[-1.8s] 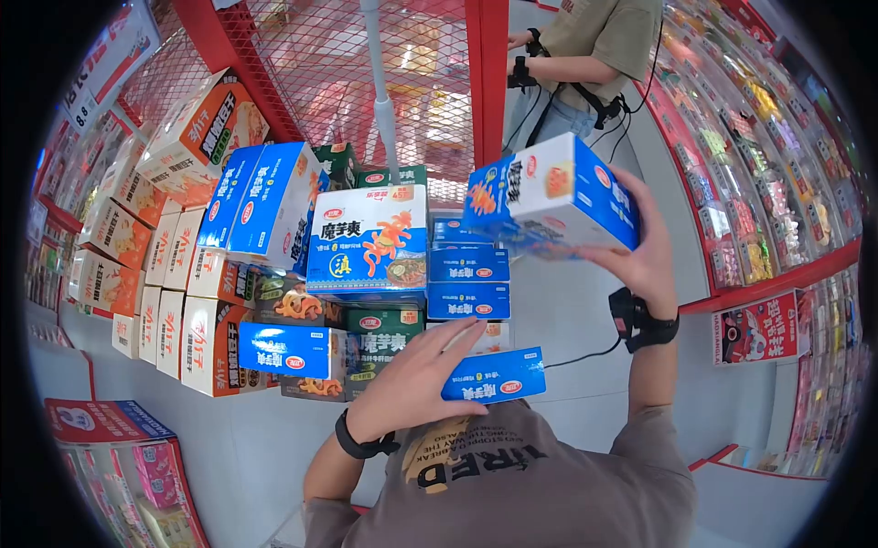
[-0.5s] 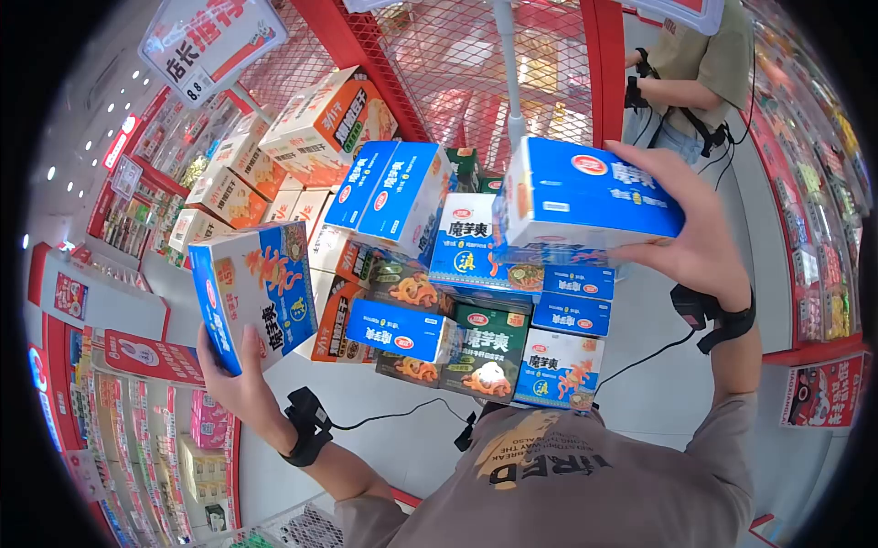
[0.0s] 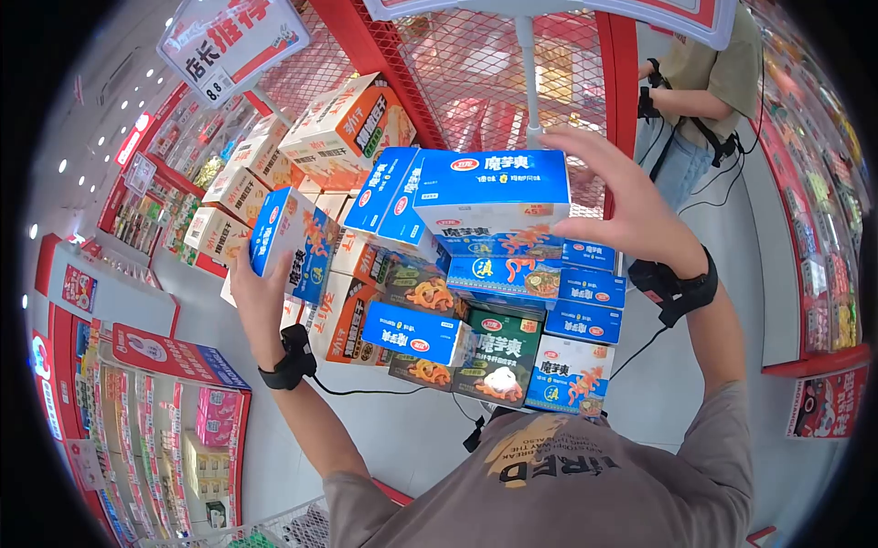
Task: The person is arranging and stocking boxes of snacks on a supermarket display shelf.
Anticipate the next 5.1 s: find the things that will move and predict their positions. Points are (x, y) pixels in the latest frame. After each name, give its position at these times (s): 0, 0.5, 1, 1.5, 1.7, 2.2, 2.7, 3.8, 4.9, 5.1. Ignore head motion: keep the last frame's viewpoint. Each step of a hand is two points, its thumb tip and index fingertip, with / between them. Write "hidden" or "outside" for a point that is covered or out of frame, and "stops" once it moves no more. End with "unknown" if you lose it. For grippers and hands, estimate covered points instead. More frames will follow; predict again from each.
blue and white konjac snack box: (294, 247) (253, 238) stops
blue and white konjac snack box: (590, 255) (590, 255) (601, 278) (609, 251) (646, 274) (502, 392) (292, 265) stops
blue and white konjac snack box: (587, 304) (587, 304) (587, 304) (587, 304) (587, 304) (587, 304) hidden (583, 316) (452, 390) (302, 267)
left hand: (284, 253)/(247, 241) (429, 354)/(434, 337) (441, 347)/(445, 338) (439, 363)/(441, 351) (487, 393)/(476, 341) (472, 452)/(445, 366) (302, 312)/(259, 303) (325, 353)/(307, 335) (416, 428)/(382, 368) (308, 337)/(268, 320)
right hand: (556, 223)/(548, 145) (621, 304)/(625, 270) (603, 303)/(604, 264) (621, 281)/(625, 235) (675, 308)/(685, 244) (641, 420)/(649, 308) (666, 379)/(657, 292) (601, 343)/(604, 301) (648, 386)/(645, 302) (645, 383)/(634, 321)

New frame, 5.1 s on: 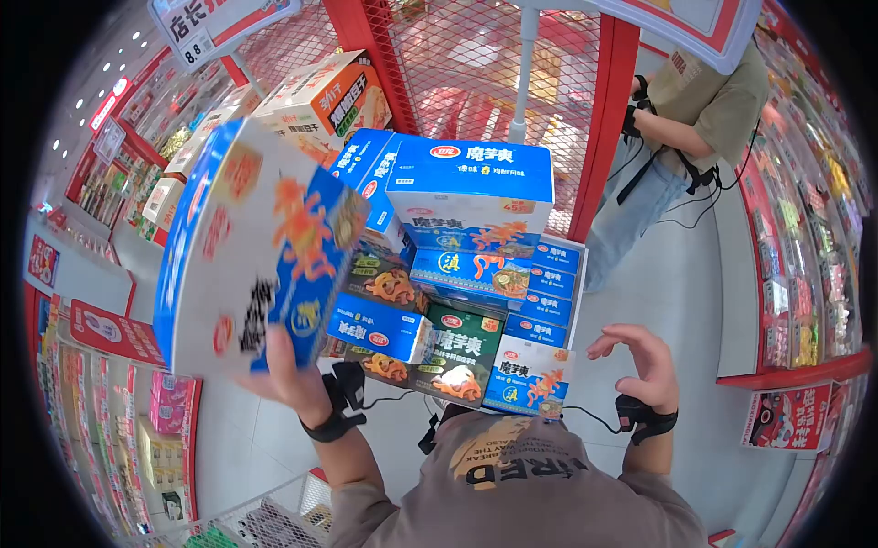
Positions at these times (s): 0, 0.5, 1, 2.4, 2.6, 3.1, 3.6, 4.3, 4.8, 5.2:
blue and white konjac snack box: (261, 249) (309, 143) stops
blue and white konjac snack box: (528, 375) (528, 375) (528, 375) (586, 374) (553, 374) (363, 313) (330, 297) (333, 309) stops
left hand: (264, 328)/(222, 306) (330, 186)/(264, 175) (292, 285)/(234, 264) (359, 359)/(359, 342) (452, 452)/(422, 314) (348, 360)/(302, 309) (324, 329)/(250, 297) (302, 396)/(273, 361) (315, 407)/(300, 372) (326, 407)/(320, 377)
right hand: (613, 390)/(605, 327) (615, 382)/(600, 332) (558, 412)/(566, 347) (630, 373)/(630, 349) (587, 397)/(609, 341) (423, 364)/(440, 247) (379, 362)/(395, 255) (552, 371)/(559, 350) (520, 373)/(535, 355) (537, 383)/(540, 350)

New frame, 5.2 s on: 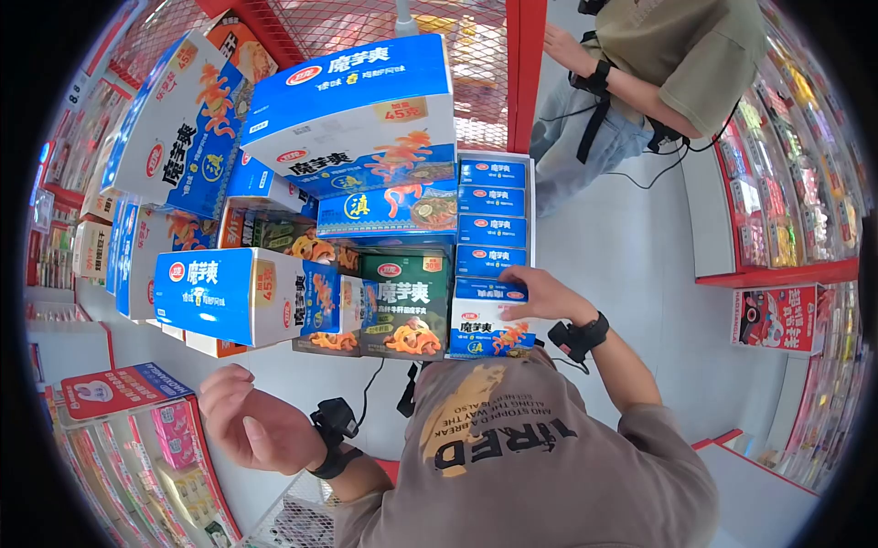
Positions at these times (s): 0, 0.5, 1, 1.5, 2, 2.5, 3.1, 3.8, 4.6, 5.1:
blue and white konjac snack box: (492, 318) (501, 392) (395, 376) (383, 334) (387, 313) stops
left hand: (254, 423)/(237, 391) (401, 477)/(317, 409) (406, 406)/(362, 361) (405, 395)/(348, 361) (395, 395)/(328, 369) (426, 395)/(437, 384) (462, 384)/(469, 371) (425, 386)/(433, 376) (345, 378)/(344, 368) (411, 438)/(411, 418)
right hand: (504, 319)/(500, 281) (594, 374)/(596, 303) (442, 371)/(398, 357) (431, 320)/(430, 298) (509, 296)/(499, 273) (516, 348)/(507, 327) (511, 348)/(501, 316) (512, 336)/(507, 325) (508, 311)/(503, 288) (506, 317)/(500, 283)

